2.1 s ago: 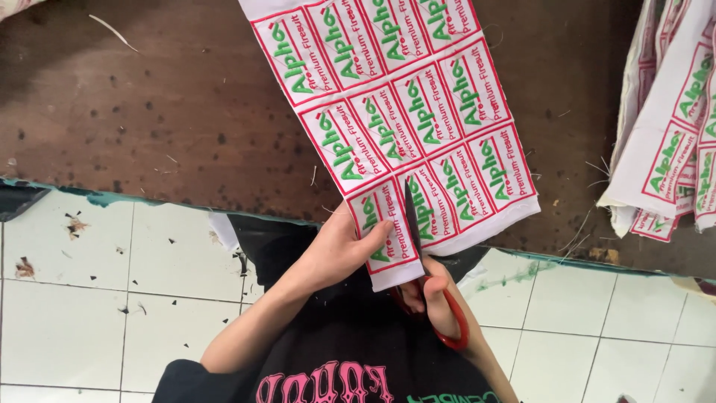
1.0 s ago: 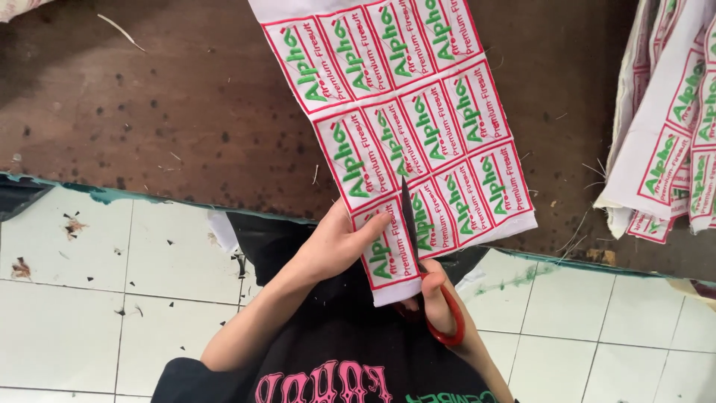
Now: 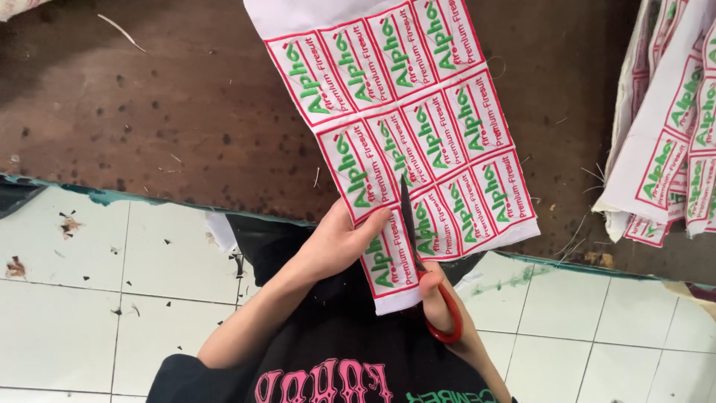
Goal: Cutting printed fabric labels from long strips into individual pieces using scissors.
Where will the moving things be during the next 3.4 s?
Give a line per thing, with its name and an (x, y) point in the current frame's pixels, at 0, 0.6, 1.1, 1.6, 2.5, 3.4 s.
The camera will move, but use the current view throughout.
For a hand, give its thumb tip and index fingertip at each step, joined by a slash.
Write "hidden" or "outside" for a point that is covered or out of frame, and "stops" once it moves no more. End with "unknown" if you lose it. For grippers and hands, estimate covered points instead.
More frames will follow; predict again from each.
red-handled scissors: (422, 271) (419, 268) (418, 269) (413, 264) (466, 324) (421, 262)
white fabric sheet of Alpha labels: (403, 137) (404, 145) (399, 145) (391, 142) (387, 135) (405, 151)
left hand: (386, 210)/(397, 192) (389, 219)/(398, 200) (372, 195)/(384, 178) (375, 201)/(388, 190) (363, 192)/(371, 172) (389, 226)/(396, 209)
right hand: (432, 276)/(382, 244) (430, 269)/(383, 240) (428, 279)/(374, 253) (423, 281)/(369, 252) (507, 349)/(424, 327) (437, 270)/(404, 284)

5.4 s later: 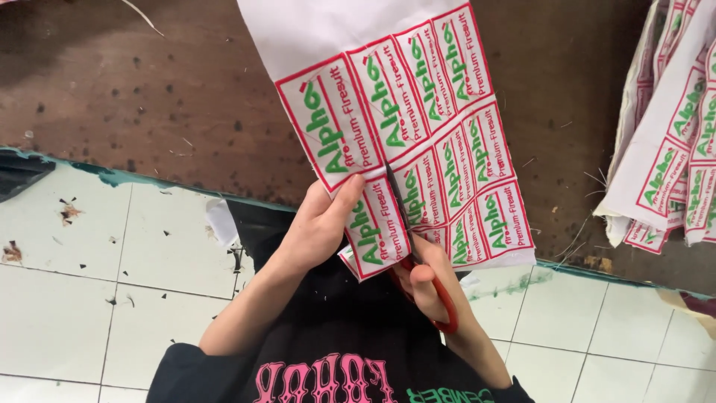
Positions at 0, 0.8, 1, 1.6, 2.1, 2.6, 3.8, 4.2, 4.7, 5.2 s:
red-handled scissors: (416, 260) (420, 259) (419, 256) (419, 251) (421, 248) (423, 238) (423, 228) (432, 224) (434, 211) (419, 199)
white fabric sheet of Alpha labels: (408, 146) (413, 150) (412, 152) (417, 153) (432, 153) (442, 144) (444, 155) (468, 152) (462, 150) (440, 153)
left hand: (355, 167)/(383, 170) (371, 180)/(398, 181) (376, 182)/(399, 183) (371, 169)/(397, 173) (382, 173)/(407, 180) (376, 164)/(400, 146) (370, 142)/(398, 137) (388, 148)/(413, 151) (392, 149)/(418, 156) (371, 109)/(400, 109)
right hand: (425, 275)/(390, 277) (439, 272)/(400, 270) (435, 269)/(398, 266) (439, 282)/(396, 274) (441, 275)/(389, 265) (432, 256)/(380, 229) (436, 241)/(372, 188) (450, 236)/(378, 183) (446, 227)/(377, 179) (444, 213)/(401, 226)

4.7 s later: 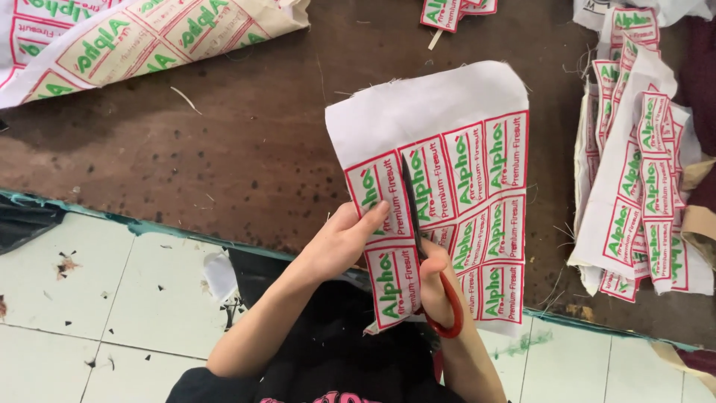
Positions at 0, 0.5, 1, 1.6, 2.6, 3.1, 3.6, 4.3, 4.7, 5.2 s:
red-handled scissors: (423, 253) (410, 244) (412, 229) (411, 220) (408, 204) (407, 188) (415, 183) (445, 224) (506, 313) outside
white fabric sheet of Alpha labels: (442, 204) (425, 205) (436, 204) (436, 204) (450, 201) (459, 196) (480, 199) (477, 192) (477, 192) (475, 204)
narrow strip of Alpha labels: hidden hidden hidden hidden hidden hidden (367, 211) (311, 210) (420, 261) outside
left hand: (387, 203)/(408, 209) (370, 172)/(393, 172) (372, 176)/(392, 170) (375, 178)/(392, 174) (377, 187)/(387, 191) (376, 179)/(388, 182) (393, 180)/(407, 196) (310, 176)/(335, 173) (378, 227)/(411, 197) (425, 245)/(414, 193)
right hand: (432, 263)/(374, 228) (430, 254)/(395, 270) (425, 233)/(389, 246) (430, 218)/(365, 204) (429, 201)/(375, 208) (431, 181)/(377, 186) (451, 184)/(383, 178) (417, 244)/(406, 205) (470, 328)/(479, 288) outside

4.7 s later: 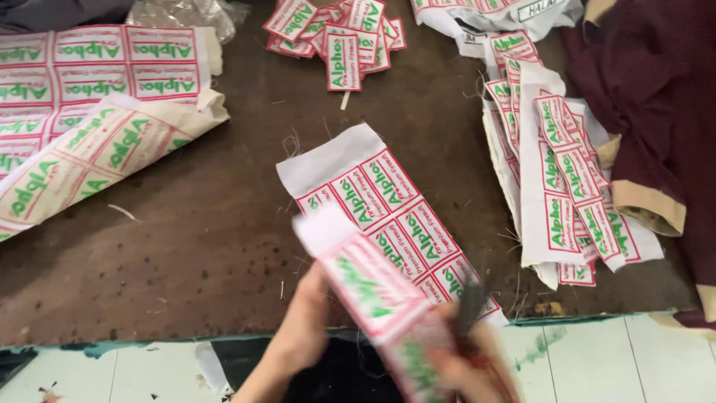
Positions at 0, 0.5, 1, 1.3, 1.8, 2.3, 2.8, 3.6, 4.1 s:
red-handled scissors: (468, 334) (704, 198) (658, 285) (497, 359) (449, 382) (426, 353) (422, 349) stops
white fabric sheet of Alpha labels: (386, 229) (404, 240) (390, 224) (380, 230) (377, 200) (384, 200) (385, 199) (384, 202) (387, 207)
narrow strip of Alpha labels: (380, 302) (708, 153) (545, 166) stops
left hand: (316, 288)/(348, 247) (381, 285)/(357, 240) (361, 309)/(348, 312) (378, 341)/(387, 360) (379, 287)/(386, 285) (398, 285)/(402, 285) (398, 284)/(402, 283) (399, 288)/(401, 286) (401, 289)/(401, 290)
right hand: (438, 358)/(439, 315) outside (673, 305)/(639, 326) (514, 367)/(473, 355) (464, 387)/(423, 387) (434, 360)/(398, 351) (439, 359)/(399, 359) (437, 348)/(391, 341) (436, 349)/(390, 342)

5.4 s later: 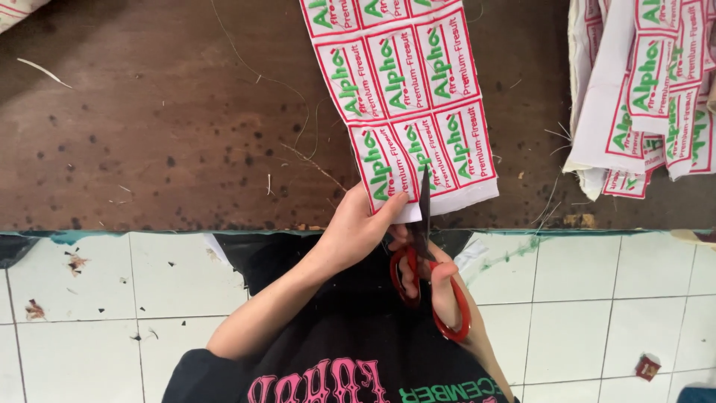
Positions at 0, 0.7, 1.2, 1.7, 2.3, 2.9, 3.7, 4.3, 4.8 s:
red-handled scissors: (424, 253) (426, 248) (428, 246) (427, 257) (424, 255) (423, 253) (427, 254) (578, 317) (495, 288)
white fabric sheet of Alpha labels: (398, 69) (393, 70) (399, 74) (397, 79) (393, 85) (390, 91) (394, 94) (666, 205) (451, 83)
left hand: (404, 194)/(408, 197) (405, 196)/(409, 197) (408, 179)/(407, 174) (397, 181)/(407, 167) (397, 184)/(403, 169) (398, 191)/(402, 175) (360, 187)/(346, 130) (542, 187)/(563, 106) (408, 61)/(424, 85)
right hand: (451, 265)/(387, 252) (452, 258)/(393, 250) (440, 268)/(396, 252) (456, 270)/(395, 264) (452, 278)/(391, 259) (446, 266)/(396, 272) (452, 257)/(402, 273) (654, 400)/(521, 298) (562, 347)/(450, 251)

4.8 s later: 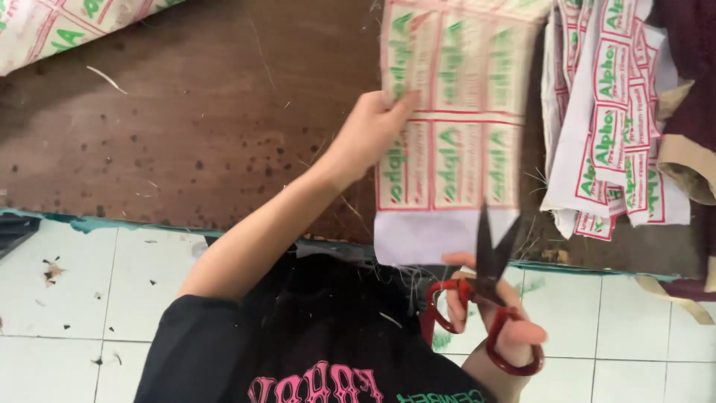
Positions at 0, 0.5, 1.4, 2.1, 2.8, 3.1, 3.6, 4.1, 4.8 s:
red-handled scissors: (486, 289) (461, 309) (454, 306) (417, 228) (415, 225) (413, 223) (409, 219) (398, 213) (381, 213)
white fabric sheet of Alpha labels: (453, 118) (394, 115) (364, 116) (327, 133) (323, 133) (321, 130) (317, 126) (312, 123) (319, 121)
left hand: (420, 97)/(430, 118) (357, 170)/(341, 145) (268, 195)/(291, 182) (335, 236)/(352, 213) (346, 226)/(351, 226) (346, 229)/(349, 227) (344, 232)/(349, 231) (342, 234)/(347, 232) (333, 236)/(337, 230)
right hand: (542, 333)/(446, 260) (490, 318)/(431, 310) (465, 322)/(428, 306) (418, 225)/(417, 255) (412, 225)/(432, 252) (409, 217)/(430, 250) (407, 213)/(428, 245) (395, 203)/(416, 241) (380, 204)/(399, 242)

